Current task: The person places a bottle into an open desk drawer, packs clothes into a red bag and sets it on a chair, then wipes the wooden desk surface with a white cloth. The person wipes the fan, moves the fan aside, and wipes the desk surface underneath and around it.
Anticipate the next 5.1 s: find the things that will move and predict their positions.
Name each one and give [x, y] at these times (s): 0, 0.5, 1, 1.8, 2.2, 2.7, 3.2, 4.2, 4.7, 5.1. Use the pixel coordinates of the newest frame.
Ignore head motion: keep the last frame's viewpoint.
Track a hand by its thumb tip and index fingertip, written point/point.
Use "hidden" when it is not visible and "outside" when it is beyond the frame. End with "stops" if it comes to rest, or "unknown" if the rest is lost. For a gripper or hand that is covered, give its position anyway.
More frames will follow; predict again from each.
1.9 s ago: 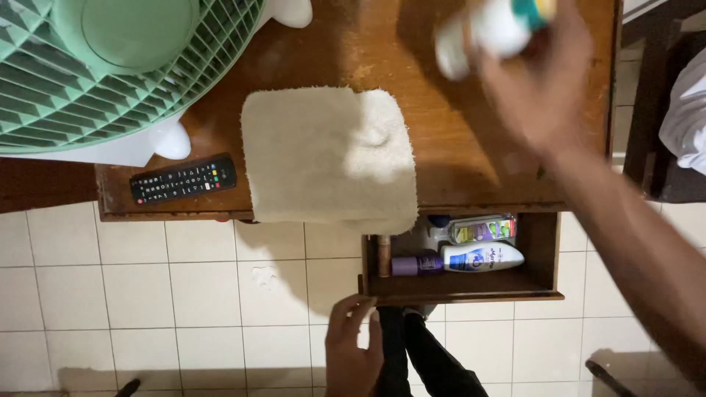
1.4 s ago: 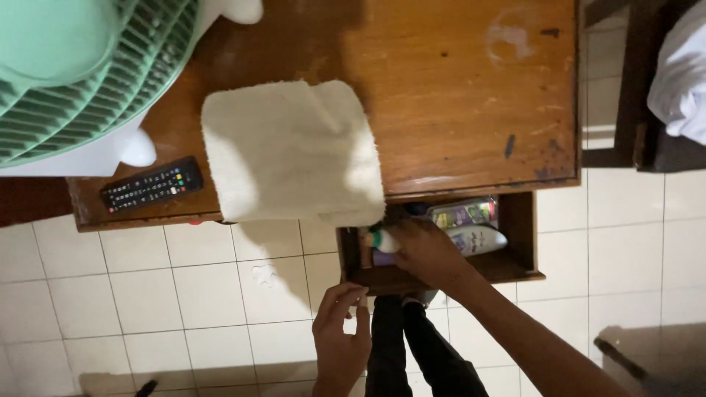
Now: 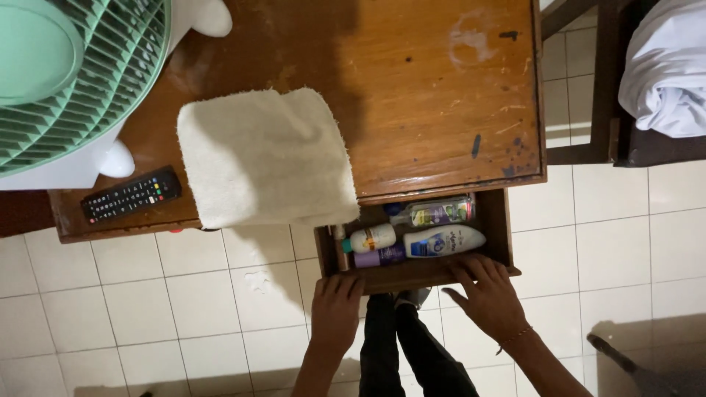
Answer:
wooden toiletries drawer: [415, 245] [419, 247] [415, 245] [390, 223] [388, 204] [391, 191] stops
square white cloth: [267, 160] [267, 160] [273, 142] [235, 138] [235, 138] [235, 138] [230, 147] outside outside [210, 225]
left hand: [352, 297]/[359, 276] [341, 244]/[313, 227] [245, 158]/[242, 145] [344, 246]/[320, 197] [329, 214]/[318, 196] [270, 194]/[259, 179] [250, 185]/[257, 190] outside outside outside
right hand: [446, 292]/[456, 264] [461, 281]/[462, 272] [462, 280]/[461, 272] [427, 235]/[466, 168] [444, 195]/[458, 169] [444, 193]/[466, 169] [447, 231]/[471, 162] outside outside [299, 232]/[312, 199]

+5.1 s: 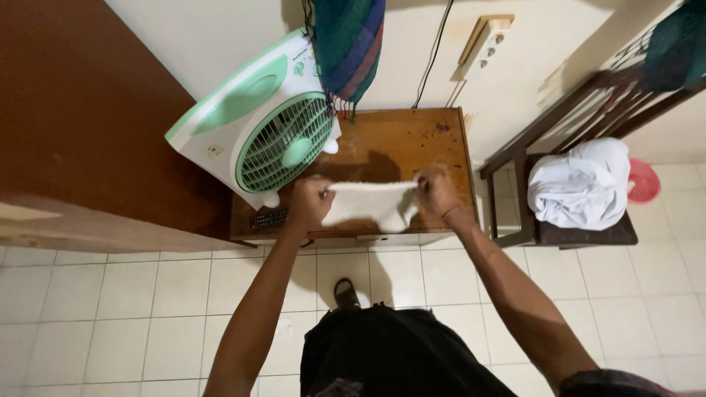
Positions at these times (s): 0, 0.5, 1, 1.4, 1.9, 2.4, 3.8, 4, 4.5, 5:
square white cloth: [370, 203] [354, 180] stops
wooden drawer with dark handle: [323, 236] [323, 236] [323, 236] [323, 236] [301, 228] [309, 240] [323, 249] [323, 244] [308, 235] [331, 203]
red fabric bag: hidden hidden hidden hidden [301, 222] [301, 222] [350, 279] [348, 273] [340, 275] [323, 259]
left hand: [336, 195]/[330, 192] [306, 235]/[308, 229] [282, 279]/[282, 281] [291, 252]/[292, 248] [301, 240]/[301, 231] [303, 268]/[306, 259] [313, 249]/[322, 212] [321, 237]/[324, 212] [315, 226]/[318, 221] [295, 276]/[303, 235]
right hand: [412, 192]/[417, 184] [382, 232]/[389, 222] [362, 308]/[366, 305] [336, 303]/[339, 300] [318, 343]/[319, 342] [323, 281]/[322, 278] [365, 296]/[371, 297] [364, 289]/[367, 292] [357, 291]/[361, 291] [346, 275]/[340, 274]

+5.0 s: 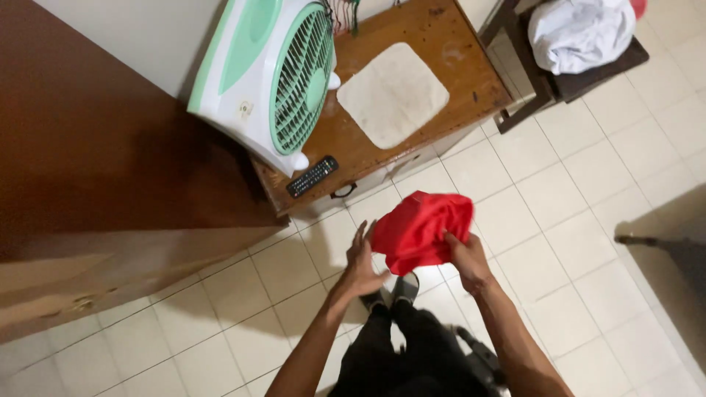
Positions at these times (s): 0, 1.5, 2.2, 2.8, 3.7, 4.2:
red fabric bag: [422, 230] outside outside outside outside outside
left hand: [391, 268]/[373, 218] outside outside outside outside outside
right hand: [451, 236]/[440, 239] outside outside outside outside outside

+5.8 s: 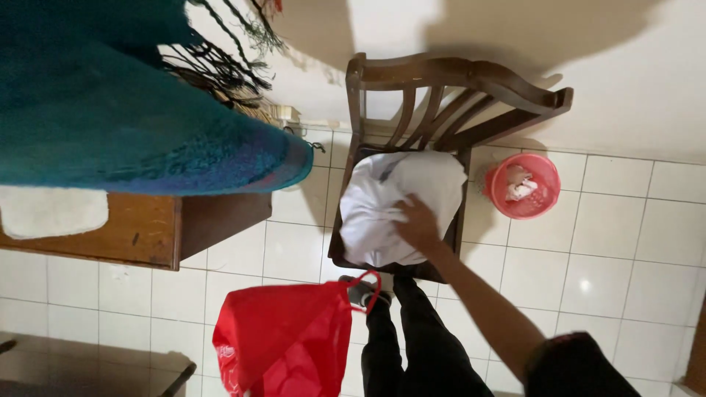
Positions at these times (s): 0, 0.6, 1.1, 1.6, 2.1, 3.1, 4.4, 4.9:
red fabric bag: hidden hidden [290, 368] outside outside [131, 386] outside outside
bundle of white clothes: [399, 206] [421, 213] [435, 221] [402, 225] [357, 324] [329, 290] hidden [290, 339]
right hand: [396, 220]/[394, 204] [423, 203]/[468, 205] [459, 220]/[451, 212] [375, 271]/[363, 260] [315, 325]/[301, 306] [247, 374]/[228, 340] outside outside

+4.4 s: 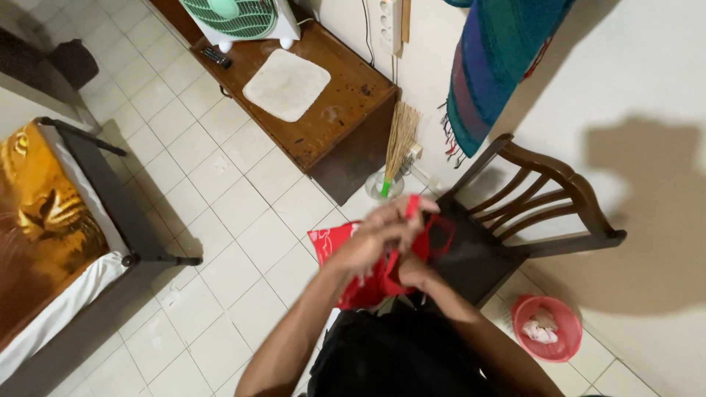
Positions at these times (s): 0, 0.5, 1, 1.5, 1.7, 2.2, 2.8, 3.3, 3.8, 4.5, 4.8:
red fabric bag: [364, 268] [372, 240] [341, 225] [317, 247] [317, 260] [239, 216] [190, 238] [166, 202] [152, 132] [200, 41] [217, 44]
bundle of white clothes: hidden [369, 244] [332, 229] [314, 236] [315, 251] [237, 231] [204, 242] [174, 211] [151, 147] hidden hidden
left hand: [421, 231]/[437, 212] [339, 231]/[360, 207] [275, 182]/[290, 163] [208, 236]/[218, 244] [231, 253]/[238, 260] [226, 203]/[233, 211] [189, 218]/[152, 182] [163, 184]/[171, 169] [137, 127]/[149, 127] [121, 43]/[110, 54] [166, 43]/[166, 50]
right hand: [377, 261]/[373, 247] [387, 274]/[381, 267] [415, 259]/[412, 262] [412, 210]/[411, 199] [362, 187]/[373, 189] [266, 233]/[262, 228] [210, 197]/[227, 216] [179, 176]/[190, 182] [161, 116]/[166, 127] [250, 43]/[256, 42] [270, 44]/[277, 55]

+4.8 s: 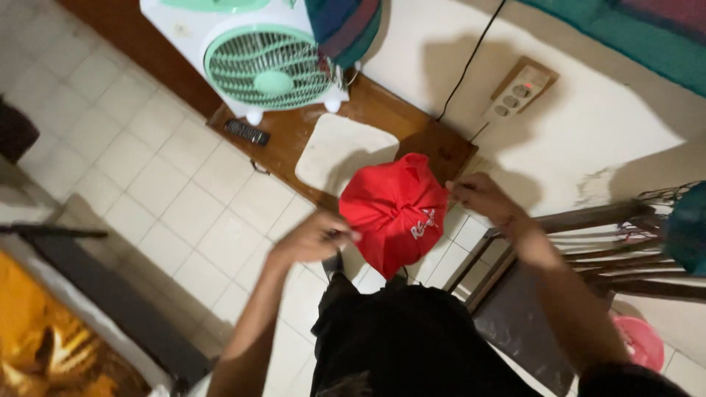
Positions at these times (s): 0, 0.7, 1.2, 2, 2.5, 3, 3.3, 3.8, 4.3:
red fabric bag: [393, 213] [371, 207] [362, 197] [358, 201] [364, 204] [356, 206] [349, 247] [416, 394] [455, 362]
left hand: [354, 239]/[348, 244] [374, 150]/[375, 150] [369, 190]/[373, 180] [371, 197]/[368, 202] [357, 192]/[358, 191] [356, 217]/[358, 215] [364, 272]/[366, 266] [381, 371]/[390, 346] outside/[430, 367]
right hand: [446, 196]/[450, 205] [392, 200]/[393, 205] [381, 195]/[377, 203] [371, 203]/[368, 205] [379, 226]/[386, 229] [355, 229]/[375, 220] [365, 268]/[379, 262] [421, 395]/outside [458, 379]/[463, 386]

